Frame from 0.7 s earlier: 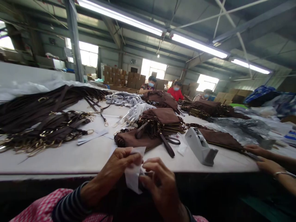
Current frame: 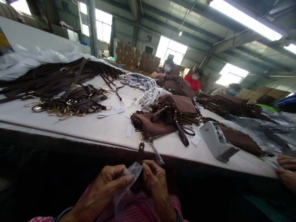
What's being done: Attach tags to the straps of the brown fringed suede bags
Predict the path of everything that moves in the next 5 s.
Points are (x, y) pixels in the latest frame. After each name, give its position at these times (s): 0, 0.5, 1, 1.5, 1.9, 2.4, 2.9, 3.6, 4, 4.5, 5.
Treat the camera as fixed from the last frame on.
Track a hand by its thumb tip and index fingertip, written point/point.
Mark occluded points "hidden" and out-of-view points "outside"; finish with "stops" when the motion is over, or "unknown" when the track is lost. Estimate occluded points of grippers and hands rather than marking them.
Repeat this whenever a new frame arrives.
white translucent wrapping sheet: (128, 183) (113, 165) (109, 174) (105, 175) (106, 177) (112, 169) (115, 166) (106, 158) (110, 151) (112, 144) (109, 139)
left hand: (135, 176)/(129, 188) (115, 166)/(113, 172) (112, 177)/(110, 181) (115, 168)/(115, 173) (120, 161)/(120, 164) (126, 161)/(121, 168) (141, 147)/(133, 156) (121, 150)/(117, 160) (122, 145)/(115, 155) (136, 140)/(127, 144) (124, 140)/(115, 143)
right hand: (143, 164)/(141, 167) (142, 141)/(141, 145) (129, 148)/(135, 141) (126, 150)/(132, 146) (124, 154)/(126, 151) (130, 149)/(128, 162) (135, 155)/(135, 156) (142, 145)/(136, 140) (142, 143)/(139, 140) (141, 142)/(138, 139) (142, 140)/(139, 131)

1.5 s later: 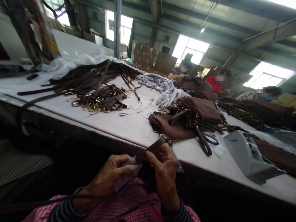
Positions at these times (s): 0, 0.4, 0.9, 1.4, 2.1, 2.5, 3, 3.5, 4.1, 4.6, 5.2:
brown fringed suede bag: (172, 128) (174, 129) (173, 129) (175, 130) (176, 127) (175, 127) (178, 127) (179, 128) (178, 127) (178, 127) (175, 126)
white translucent wrapping sheet: (128, 171) (130, 173) (133, 166) (137, 165) (129, 155) (133, 149) (135, 143) (133, 138) (138, 141) (136, 137) (151, 133)
left hand: (138, 167)/(136, 170) (143, 160)/(141, 163) (146, 161)/(141, 167) (162, 150)/(153, 157) (143, 150)/(138, 159) (144, 145)/(137, 153) (157, 142)/(147, 145) (147, 140)/(137, 142) (155, 142)/(147, 143) (158, 136)/(149, 141) (152, 134)/(147, 140)
right hand: (148, 151)/(153, 148) (146, 154)/(147, 151) (151, 150)/(148, 162) (155, 157)/(154, 157) (161, 147)/(156, 141) (161, 145)/(158, 142) (160, 144)/(158, 141) (161, 142)/(159, 133) (164, 146)/(160, 129) (159, 141)/(158, 144) (152, 138)/(149, 133)

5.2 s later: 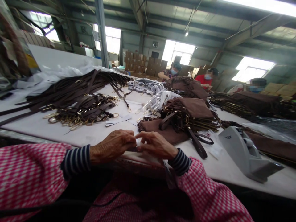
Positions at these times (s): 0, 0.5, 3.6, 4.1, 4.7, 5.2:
brown fringed suede bag: (163, 131) (163, 130) (165, 133) (163, 134) (157, 133) (162, 134)
white translucent wrapping sheet: (137, 143) (134, 144) (142, 148) (140, 156) (138, 153) (135, 162)
left hand: (138, 144)/(133, 151) (132, 145)/(125, 149) (142, 148)/(133, 154) (141, 157)/(135, 164) (138, 155)/(134, 164) (137, 165)/(134, 173)
right hand: (138, 148)/(136, 142) (139, 147)/(140, 148) (273, 178)/(283, 189) (148, 157)/(151, 166) (137, 153)/(141, 163) (136, 163)/(138, 167)

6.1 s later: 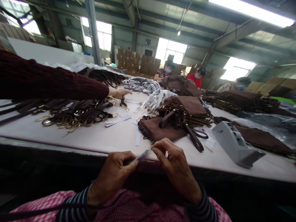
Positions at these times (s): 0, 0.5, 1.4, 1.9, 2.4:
white translucent wrapping sheet: (142, 155) (139, 157) (133, 159) (128, 158) (136, 155)
left hand: (141, 161)/(141, 168) (138, 158)/(137, 167) (139, 153)/(135, 160) (117, 172)/(126, 154) (141, 139)/(149, 137)
right hand: (152, 151)/(151, 152) (138, 152)/(139, 157) (144, 165)/(137, 151) (184, 146)/(179, 143) (184, 138)/(178, 134)

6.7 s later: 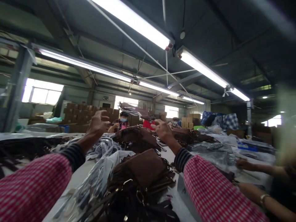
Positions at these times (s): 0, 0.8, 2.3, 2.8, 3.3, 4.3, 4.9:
brown fringed suede bag: (137, 112) (133, 130) stops
brown fringed suede bag: (146, 166) (139, 168) (122, 206) (121, 215) outside outside (128, 218)
left hand: (112, 122)/(108, 114) (122, 183)/(121, 175) outside unknown

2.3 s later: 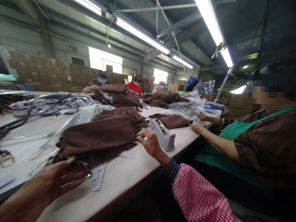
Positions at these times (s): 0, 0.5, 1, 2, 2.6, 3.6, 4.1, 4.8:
brown fringed suede bag: (98, 137) (98, 141) (97, 146) (96, 148) (106, 144) (101, 148) stops
white translucent wrapping sheet: hidden hidden (141, 129) outside outside outside outside (44, 208)
right hand: (137, 138)/(136, 137) (146, 135)/(144, 136) (143, 125)/(144, 127) outside (61, 205)/(63, 208) (46, 205)/(48, 207) (44, 205)/(43, 210) (60, 198)/(46, 197)

